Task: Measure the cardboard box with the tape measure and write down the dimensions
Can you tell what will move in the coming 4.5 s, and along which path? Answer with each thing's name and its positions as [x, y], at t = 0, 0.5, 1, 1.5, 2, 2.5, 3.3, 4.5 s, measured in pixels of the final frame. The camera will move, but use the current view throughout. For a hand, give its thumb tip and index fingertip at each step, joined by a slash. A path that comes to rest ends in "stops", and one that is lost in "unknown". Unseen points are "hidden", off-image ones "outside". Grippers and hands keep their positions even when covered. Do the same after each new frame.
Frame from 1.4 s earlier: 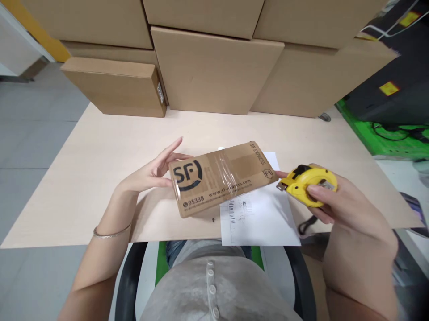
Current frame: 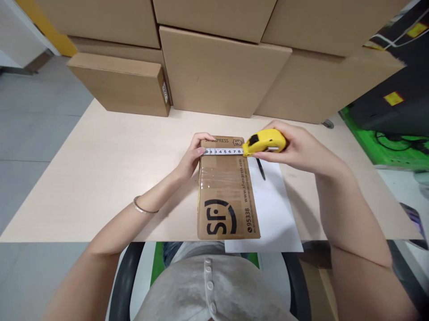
yellow tape measure: [266, 142] [276, 144] [217, 142] [260, 140] [269, 177] [242, 183] stops
black pen: [259, 165] [259, 165] [259, 165] [259, 165] [259, 165] [263, 164] [288, 162] [285, 161]
right hand: [250, 157]/[258, 145] [258, 158]/[268, 148] [208, 158]/[218, 144] [270, 133]/[253, 141] [262, 171]/[263, 180] [263, 154]/[265, 166] [253, 163]/[263, 167] [254, 165]/[263, 169]

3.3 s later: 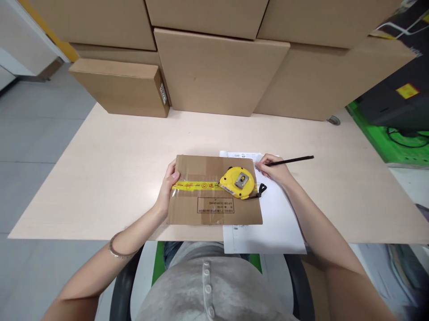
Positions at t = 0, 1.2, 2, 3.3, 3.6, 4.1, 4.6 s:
black pen: [287, 161] [284, 160] [286, 160] [288, 158] [288, 158] [261, 148] [247, 154]
left hand: [178, 170]/[184, 164] [179, 170]/[185, 164] [179, 169]/[184, 163] [180, 169]/[185, 161] [180, 169]/[185, 160] [180, 168]/[188, 159] [182, 171]/[187, 155]
right hand: [252, 163]/[262, 167] [253, 165]/[262, 169] [254, 165]/[263, 169] [256, 166]/[266, 169] [256, 165]/[267, 168] [256, 161]/[268, 173] [251, 171]/[248, 158]

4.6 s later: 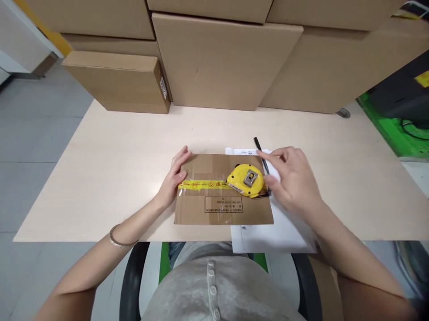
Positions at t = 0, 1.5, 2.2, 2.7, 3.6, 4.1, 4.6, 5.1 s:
small SF Express cardboard box: [223, 189] [222, 189] [223, 192] [222, 188] [226, 181] [226, 176] [226, 175] [224, 181]
yellow tape measure: [247, 180] [291, 184] [187, 187] [292, 175] [189, 160] [290, 167] [317, 173] [185, 172]
left hand: [187, 170]/[191, 154] [182, 180]/[194, 164] [165, 163]/[189, 155] [166, 155]/[190, 148] [150, 160]/[180, 156] [172, 165]/[182, 159] [171, 165]/[183, 158] [154, 160]/[183, 156]
right hand: [261, 170]/[256, 156] [280, 193]/[282, 180] [190, 195]/[182, 180] [281, 172]/[283, 177] [181, 178]/[183, 157] [272, 180]/[275, 167] [300, 183]/[305, 173] [185, 182]/[187, 164]

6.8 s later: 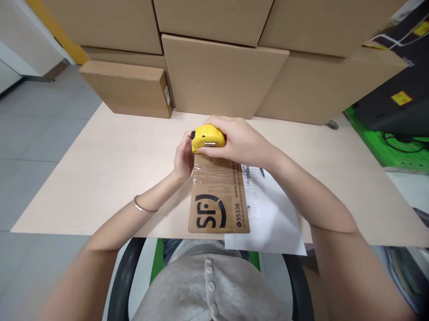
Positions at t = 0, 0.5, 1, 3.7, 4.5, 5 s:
yellow tape measure: [208, 138] [265, 141] [269, 144] [241, 170] stops
black pen: [261, 170] [261, 170] [261, 170] [261, 170] [278, 136] [274, 135]
white printed paper sheet: [263, 201] [263, 201] [263, 201] hidden [263, 188] [263, 188]
left hand: [188, 134]/[201, 136] [203, 145]/[204, 139] [203, 145]/[205, 140] [183, 159]/[187, 154] [184, 161]/[187, 156] [184, 161]/[186, 158]
right hand: [199, 150]/[201, 140] [254, 154]/[256, 145] [257, 156]/[262, 150] unknown

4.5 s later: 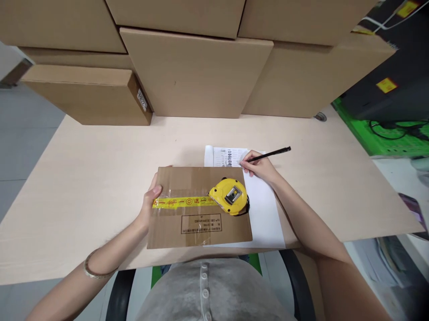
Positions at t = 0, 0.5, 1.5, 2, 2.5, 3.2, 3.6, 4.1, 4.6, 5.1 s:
yellow tape measure: [229, 196] [229, 196] [229, 196] [229, 196] [229, 196] [229, 196] [229, 196] [229, 196] [226, 198] [158, 204]
black pen: [267, 155] [265, 155] [267, 153] [268, 153] [269, 153] [271, 152] [270, 152] [244, 159] [236, 160] [236, 160]
left hand: [165, 183]/[170, 171] [165, 182]/[170, 174] [163, 182]/[170, 170] [163, 182]/[171, 170] [163, 183]/[169, 172] [162, 183]/[171, 170] [163, 184]/[171, 168] [169, 183]/[173, 167] [158, 183]/[178, 182] [151, 188]/[174, 181]
right hand: [238, 160]/[246, 163] [238, 161]/[249, 165] [238, 161]/[249, 164] [240, 162]/[250, 164] [242, 162]/[251, 164] [244, 163]/[252, 164] [244, 162]/[252, 164] [240, 168]/[256, 177] [219, 211]/[220, 183] [165, 212]/[140, 198]

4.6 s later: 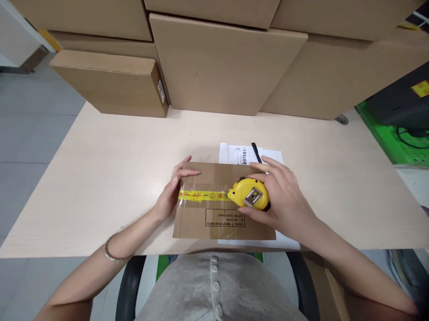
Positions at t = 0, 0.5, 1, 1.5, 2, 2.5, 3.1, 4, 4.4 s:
small SF Express cardboard box: [224, 201] [224, 203] [223, 201] [223, 200] [224, 203] [225, 200] [227, 185] stops
yellow tape measure: [250, 194] [190, 191] [297, 200] [299, 194] [183, 192] [293, 180] [322, 188] [315, 182] [313, 179]
left hand: [179, 174]/[196, 175] [172, 179]/[192, 174] [184, 190]/[193, 178] [181, 191]/[192, 178] [165, 174]/[191, 165] [173, 161]/[194, 166] [169, 180]/[183, 158] [173, 175]/[178, 163] [174, 175]/[179, 163]
right hand: [238, 207]/[241, 179] [187, 203]/[164, 187] [292, 207]/[287, 187] [288, 206]/[287, 186] [184, 204]/[181, 182] [289, 172]/[289, 176] [295, 194]/[296, 164] [307, 193]/[305, 172] [304, 189]/[301, 170]

